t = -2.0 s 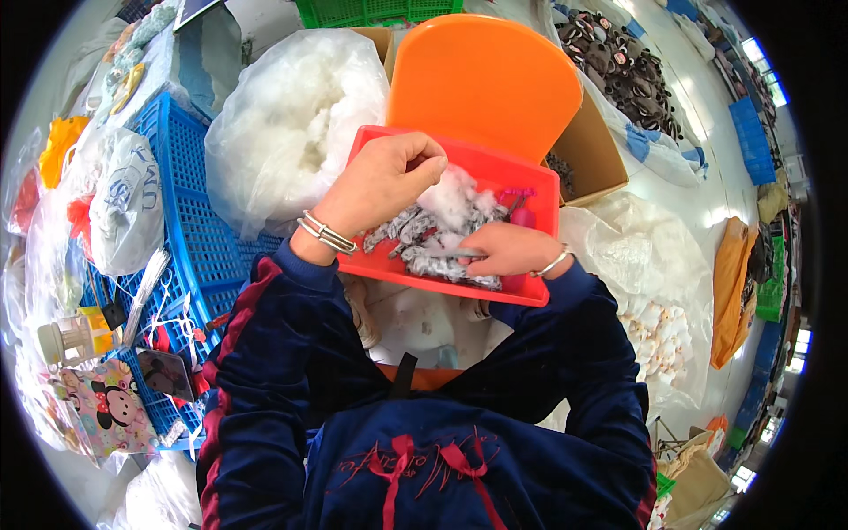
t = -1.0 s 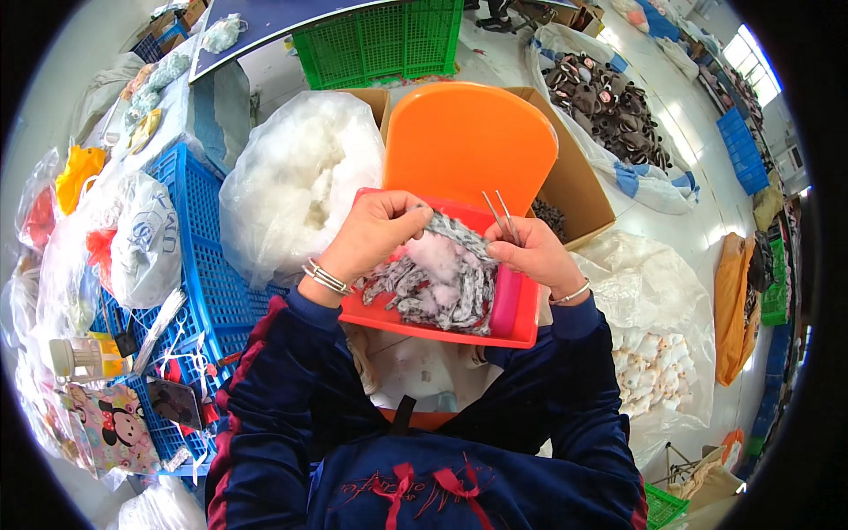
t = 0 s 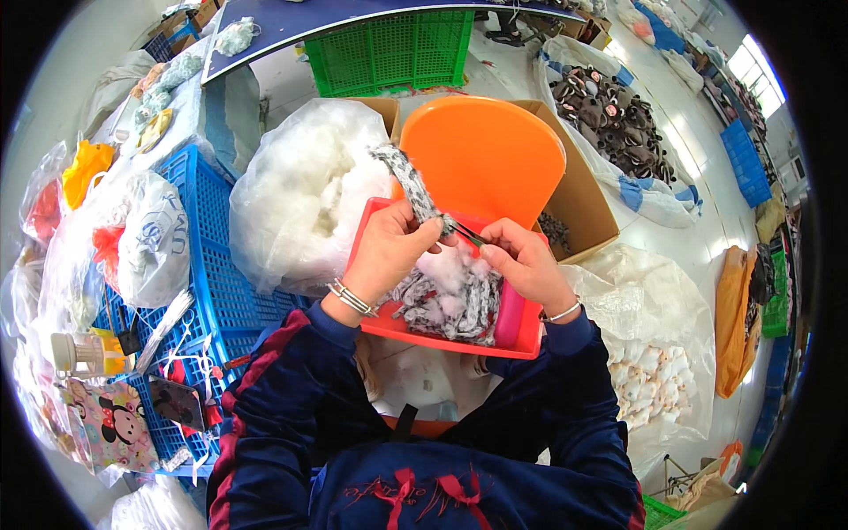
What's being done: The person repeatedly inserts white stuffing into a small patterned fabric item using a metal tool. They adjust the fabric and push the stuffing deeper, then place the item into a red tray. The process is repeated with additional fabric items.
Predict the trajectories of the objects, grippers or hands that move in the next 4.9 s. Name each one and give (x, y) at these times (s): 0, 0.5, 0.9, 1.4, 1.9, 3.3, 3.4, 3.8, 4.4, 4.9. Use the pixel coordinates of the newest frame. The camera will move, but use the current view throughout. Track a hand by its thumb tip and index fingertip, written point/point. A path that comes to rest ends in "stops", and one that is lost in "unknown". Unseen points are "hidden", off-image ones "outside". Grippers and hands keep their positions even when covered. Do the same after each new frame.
metal tweezers: (469, 235) (470, 238) (470, 240) (471, 245) (463, 249) (454, 236) (454, 235) (459, 232) (478, 225) (482, 279)
grey striped fabric tail: (415, 189) (413, 187) (417, 186) (421, 198) (426, 200) (414, 183) (412, 179) (416, 178) (371, 159) (372, 166)
left hand: (440, 221)/(442, 217) (436, 223)/(441, 221) (435, 226)/(440, 224) (434, 235)/(427, 247) (445, 240)/(441, 251) (434, 207)/(450, 221) (438, 209)/(454, 225) (440, 206)/(446, 216) (397, 176)/(403, 189) (402, 183)/(404, 199)
right hand: (486, 251)/(483, 248) (486, 251)/(485, 249) (487, 252)/(490, 253) (487, 257)/(491, 256) (472, 260)/(478, 262) (459, 251)/(459, 252) (459, 250)/(459, 252) (463, 244)/(465, 248) (494, 240)/(494, 239) (483, 301)/(488, 296)

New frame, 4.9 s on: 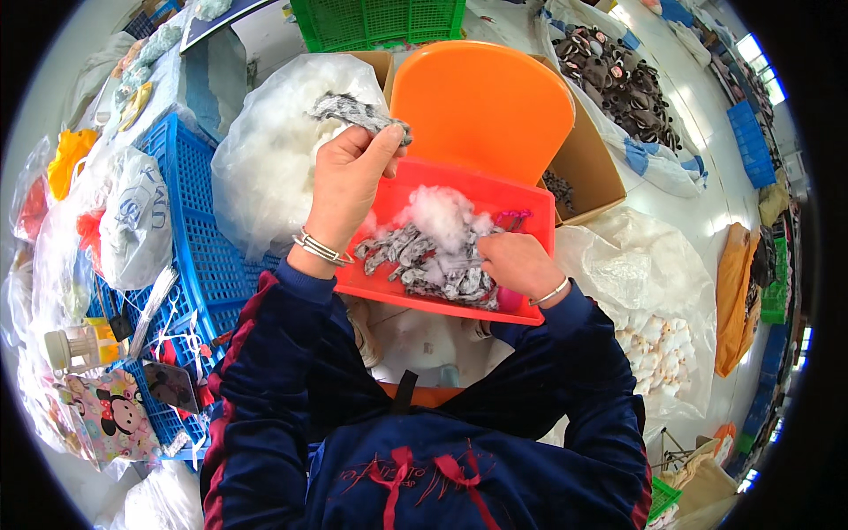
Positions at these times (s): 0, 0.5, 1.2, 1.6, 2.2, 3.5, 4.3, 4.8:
metal tweezers: (485, 238) (390, 219) (429, 200) (411, 216) (451, 213) (486, 184) (493, 193) (481, 185)
grey striped fabric tail: (362, 115) (335, 102) (382, 124) (347, 102) (340, 104) (410, 122) (424, 137) (404, 132)
clump of white stuffing: (440, 215) (433, 199) (430, 219) (426, 201) (422, 208) (455, 192) (461, 204) (448, 210)
left hand: (395, 133)/(398, 150) (372, 113)/(381, 128) (393, 131)/(419, 141) (360, 106)/(384, 118) (349, 108)/(374, 119) (432, 142)/(438, 170) (454, 170)/(455, 194) (434, 153)/(436, 174)
right hand: (486, 262)/(491, 256) (404, 225)/(414, 218) (451, 217)/(456, 212) (431, 223)/(437, 213) (470, 221)/(477, 222) (503, 197)/(511, 195) (483, 201)/(487, 198) (496, 201)/(505, 194)

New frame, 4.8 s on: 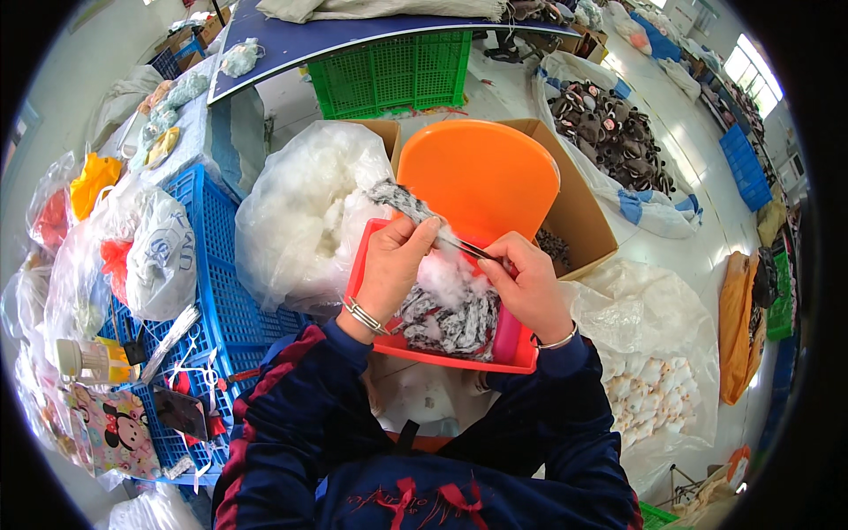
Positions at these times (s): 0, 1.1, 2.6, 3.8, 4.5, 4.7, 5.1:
metal tweezers: (473, 250) (478, 264) (481, 231) (504, 199) (461, 244) (459, 247) (456, 250)
grey striped fabric tail: (407, 205) (432, 231) (462, 258) (485, 278) (376, 218) (370, 216) (375, 222)
left hand: (432, 223)/(434, 242) (440, 236)/(444, 249) (470, 270)/(476, 286) (479, 309)/(473, 317) (425, 226)/(433, 238) (415, 220)/(425, 235) (418, 221)/(430, 232)
right hand: (485, 264)/(493, 258) (469, 270)/(471, 267) (469, 256)/(465, 261) (490, 221)/(485, 231) (477, 263)/(481, 257) (475, 263)/(481, 260) (468, 263)/(474, 261)

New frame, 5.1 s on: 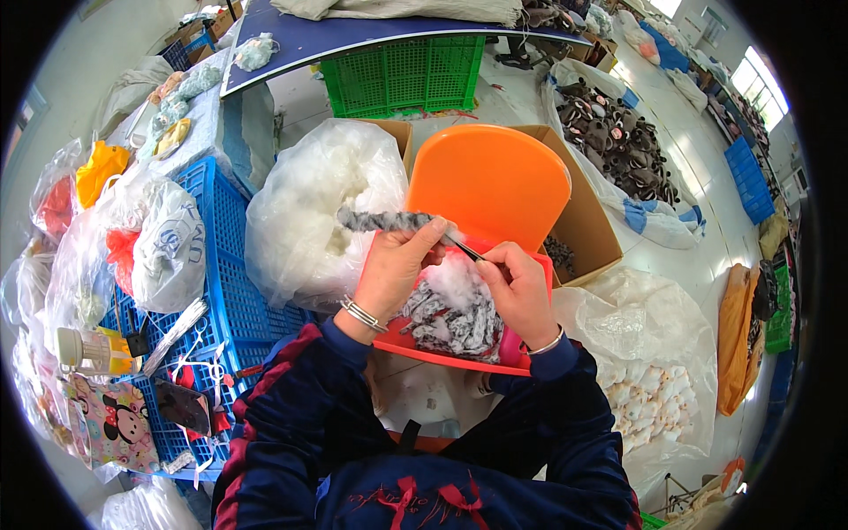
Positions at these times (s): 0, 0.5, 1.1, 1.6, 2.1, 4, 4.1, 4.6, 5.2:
metal tweezers: (469, 252) (466, 253) (474, 254) (475, 251) (477, 256) (486, 260) (486, 260) (486, 271) (493, 249)
grey striped fabric tail: (391, 221) (395, 223) (417, 220) (394, 209) (418, 226) (404, 243) (405, 243) (418, 254) (446, 244)
left hand: (434, 222)/(445, 234) (435, 222)/(448, 229) (449, 231)/(459, 240) (432, 219)/(440, 226) (459, 245)/(462, 259) (445, 251)/(449, 243) (445, 252)/(450, 244) (461, 264)/(460, 266) (452, 239)/(456, 247)
right hand: (481, 265)/(487, 264) (479, 267)/(484, 267) (479, 265)/(484, 266) (491, 267)/(495, 257) (481, 266)/(484, 262) (505, 273)/(511, 270) (505, 273)/(511, 270) (493, 280)/(497, 277) (480, 274)/(485, 280)

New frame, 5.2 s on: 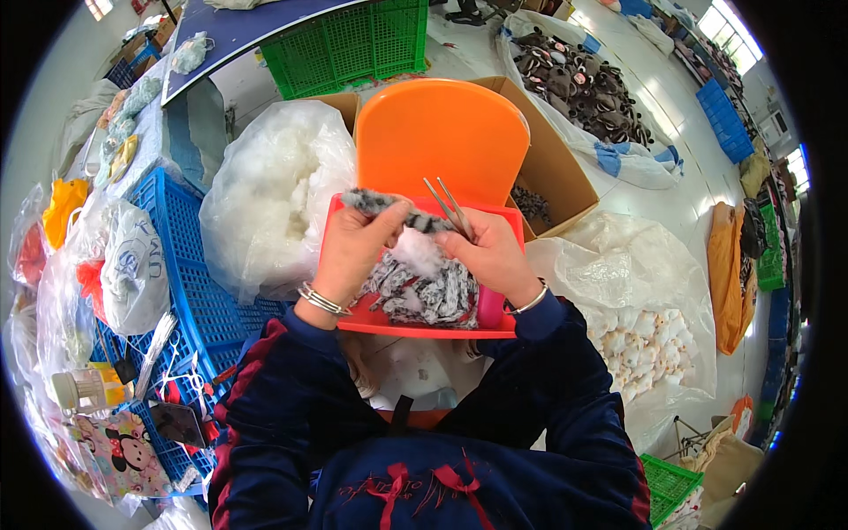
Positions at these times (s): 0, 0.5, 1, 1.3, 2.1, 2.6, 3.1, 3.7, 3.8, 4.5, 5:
metal tweezers: (450, 209) (496, 186) (515, 178) (498, 194) (455, 235) (370, 285) (438, 210) (496, 189) (497, 191) (450, 206) (436, 218)
grey striped fabric tail: (398, 211) (448, 212) hidden hidden hidden hidden hidden hidden hidden hidden hidden
grey striped fabric tail: hidden hidden hidden hidden hidden hidden (423, 256) (453, 247) (451, 246) (406, 188) (380, 190)
left hand: (402, 205)/(408, 213) (412, 203)/(428, 227) (368, 181)/(392, 191) (366, 187)/(384, 193) (406, 214)/(413, 222) (374, 186)/(386, 191) (398, 216)/(406, 218) (404, 279)/(399, 274) (419, 270)/(416, 282) (418, 226)/(418, 234) (405, 213)/(410, 219)
right hand: (439, 237)/(447, 243) (475, 220)/(478, 219) (506, 201)/(507, 207) (456, 267)/(470, 257) (464, 257)/(478, 258) (388, 292)/(389, 281) (433, 240)/(431, 246) (473, 220)/(474, 227) (471, 219)/(471, 228) (444, 233)/(437, 237) (454, 230)/(451, 232)

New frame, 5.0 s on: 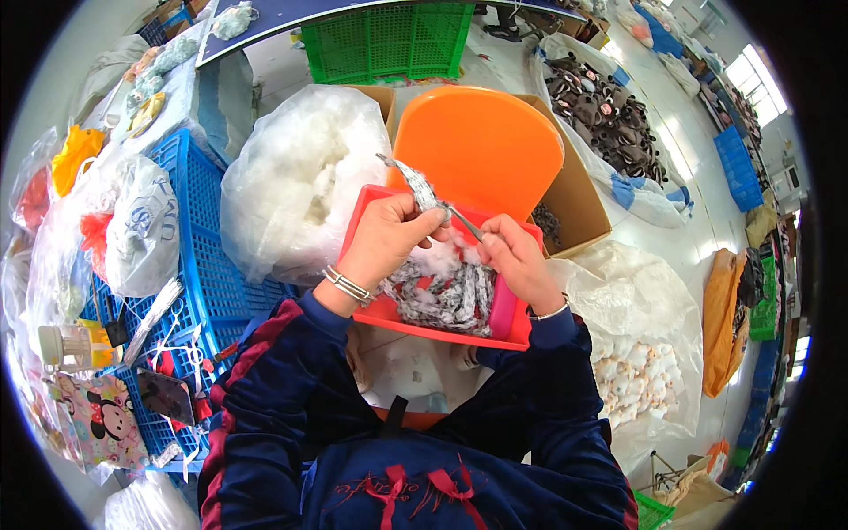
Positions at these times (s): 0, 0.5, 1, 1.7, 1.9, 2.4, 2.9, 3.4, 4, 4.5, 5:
metal tweezers: (468, 224) (462, 224) (465, 227) (459, 234) (459, 232) (463, 225) (445, 213) (464, 206) (516, 204) (508, 204) (504, 207)
grey striped fabric tail: (419, 187) (412, 183) (412, 171) (424, 193) (422, 183) (415, 179) (389, 157) (426, 204) (392, 175) (405, 183) (442, 219)
clump of white stuffing: (441, 257) (441, 257) (441, 257) (441, 257) (441, 257) (441, 257) (425, 244) (452, 240) (458, 221) (464, 215) (475, 247)
left hand: (441, 213)/(443, 221) (434, 205)/(436, 210) (433, 204)/(430, 216) (446, 218)/(441, 235) (449, 215)/(445, 234) (449, 203)/(441, 224) (418, 167)/(420, 186) (442, 234)/(444, 238) (412, 199)/(420, 206) (428, 207)/(424, 230) (457, 257)/(452, 265)
right hand: (484, 238)/(479, 240) (480, 244)/(483, 242) (483, 245)/(487, 245) (467, 251)/(471, 250) (467, 246)/(468, 245) (471, 242)/(473, 240) (434, 244)/(449, 218) (457, 239)/(446, 221) (492, 226)/(494, 208) (478, 237)/(469, 224) (475, 224)/(471, 220)

